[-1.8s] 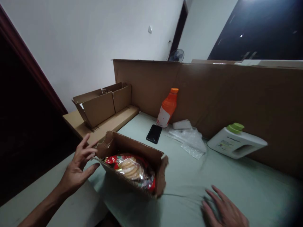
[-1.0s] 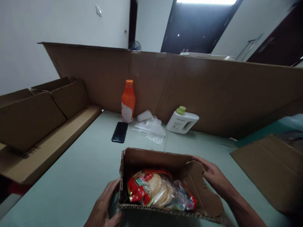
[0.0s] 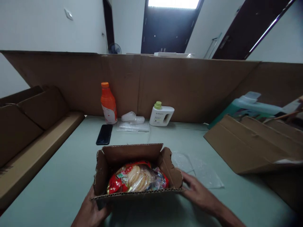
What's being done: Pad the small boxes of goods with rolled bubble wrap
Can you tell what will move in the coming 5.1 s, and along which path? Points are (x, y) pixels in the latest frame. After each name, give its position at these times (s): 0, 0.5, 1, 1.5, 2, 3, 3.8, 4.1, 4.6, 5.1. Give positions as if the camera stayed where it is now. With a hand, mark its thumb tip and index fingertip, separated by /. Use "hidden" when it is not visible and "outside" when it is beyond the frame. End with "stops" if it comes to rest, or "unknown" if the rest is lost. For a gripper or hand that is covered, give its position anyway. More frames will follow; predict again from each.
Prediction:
small cardboard box with red snack bag: (137, 177) (146, 144) (147, 144) (148, 144) (144, 143) (144, 143) (148, 135) (147, 134) stops
clear bubble wrap sheet: (199, 170) (199, 170) (199, 170) (199, 170) (199, 170) (199, 170) (199, 170) (210, 172) (181, 156) (181, 156)
bubble wrap strip: (129, 117) (129, 117) (129, 116) (94, 135) (131, 199) (148, 192) (146, 193) (145, 193) (136, 215) (142, 211)
right hand: (177, 180)/(168, 168) (167, 153)/(161, 147) (167, 159)/(163, 156) (166, 158)/(162, 156) outside/(146, 188) (183, 188)/(184, 176) (162, 150)/(163, 145) (183, 162)/(182, 161) (170, 180)/(165, 171) (161, 153)/(165, 142)

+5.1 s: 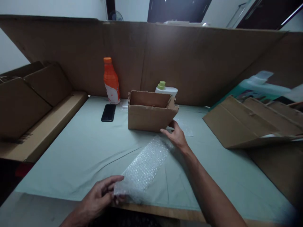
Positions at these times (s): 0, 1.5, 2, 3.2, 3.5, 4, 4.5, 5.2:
small cardboard box with red snack bag: (150, 112) (147, 105) stops
bubble wrap strip: (143, 168) (149, 169) (145, 172) (146, 167) (148, 165) (152, 165) (144, 178) (160, 174)
left hand: (116, 192)/(124, 181) (136, 120)/(130, 106) (127, 201)/(135, 173) (132, 188)/(139, 177) (137, 171)/(140, 161) (140, 163)/(141, 154) (140, 177)/(133, 160) (136, 127)/(136, 112)
right hand: (162, 129)/(167, 120) (157, 121)/(159, 113) (159, 155)/(155, 149) (150, 188)/(145, 183) (152, 185)/(148, 177) (155, 179)/(154, 168) (151, 184)/(148, 178) (164, 169)/(161, 174)

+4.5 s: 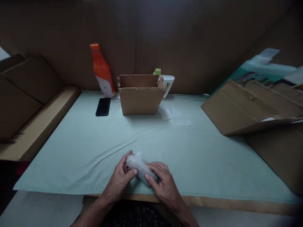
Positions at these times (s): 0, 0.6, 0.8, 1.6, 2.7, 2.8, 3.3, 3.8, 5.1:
small cardboard box with red snack bag: (140, 96) (140, 96) (143, 95) (133, 122) (133, 122) (128, 123) (165, 143) (180, 147) hidden
bubble wrap strip: (141, 168) (157, 164) (158, 161) hidden (120, 118) (120, 118) (120, 118) (120, 118) hidden
left hand: (137, 168)/(131, 152) (129, 118)/(128, 102) (128, 95)/(129, 87) (114, 142)/(99, 125) (114, 150)/(104, 134) (119, 142)/(110, 129) (135, 158)/(132, 143) (151, 164)/(143, 146) (143, 159)/(148, 150)
right hand: (148, 173)/(145, 168) (160, 159)/(158, 164) (162, 159)/(158, 161) unknown

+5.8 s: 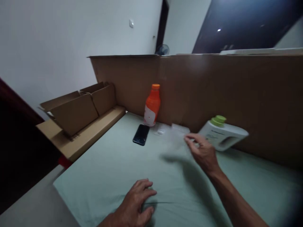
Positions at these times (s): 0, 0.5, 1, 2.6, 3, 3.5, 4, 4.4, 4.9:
small cardboard box with white carton: (72, 113) (70, 112) (81, 135) hidden (173, 167) (177, 171) (175, 170) stops
clear bubble wrap sheet: (174, 139) (179, 127) (179, 127) (179, 127) (179, 127) (179, 125) (277, 210) outside outside
bubble wrap strip: (180, 129) (180, 129) (180, 129) (180, 129) (180, 129) (180, 129) (180, 129) (180, 129) (211, 133)
left hand: (149, 209)/(156, 193) (61, 114)/(47, 104) (53, 146)/(54, 146) unknown

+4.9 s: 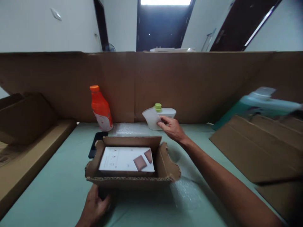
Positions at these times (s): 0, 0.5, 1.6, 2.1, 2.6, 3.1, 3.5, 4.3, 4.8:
small cardboard box with white carton: (132, 166) (129, 167) (137, 150) stops
bubble wrap strip: (152, 118) (195, 137) (219, 194) outside outside outside outside outside outside
left hand: (112, 188)/(107, 183) (113, 189)/(106, 178) (120, 200)/(117, 180) outside/(123, 202) (92, 216)/(90, 192) outside outside/(71, 219) outside outside
right hand: (157, 122)/(152, 119) (166, 191)/(159, 169) (215, 192)/(219, 180) outside outside outside outside/(184, 216) outside outside

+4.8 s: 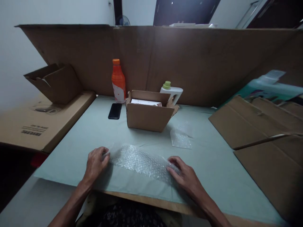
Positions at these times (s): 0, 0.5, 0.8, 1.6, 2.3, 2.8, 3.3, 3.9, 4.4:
clear bubble wrap sheet: (181, 136) (181, 136) (181, 136) (181, 136) (181, 136) (181, 136) (181, 136) (181, 136) (176, 157)
bubble wrap strip: (141, 161) (149, 182) (144, 161) (142, 159) (145, 160) (149, 150) (148, 158) (139, 169) (142, 166)
left hand: (107, 153)/(108, 154) (132, 172)/(144, 157) (134, 185)/(137, 161) (136, 175)/(137, 161) (134, 143)/(132, 143) (137, 136)/(137, 129) (137, 140)/(144, 141) (138, 146)/(145, 140) (153, 165)/(151, 155)
right hand: (169, 167)/(167, 162) (163, 212)/(155, 203) (163, 181)/(159, 166) (153, 186)/(145, 180) (152, 141)/(151, 138) (157, 133)/(155, 131) (153, 183)/(150, 180) (157, 164)/(153, 158) (176, 164)/(171, 161)

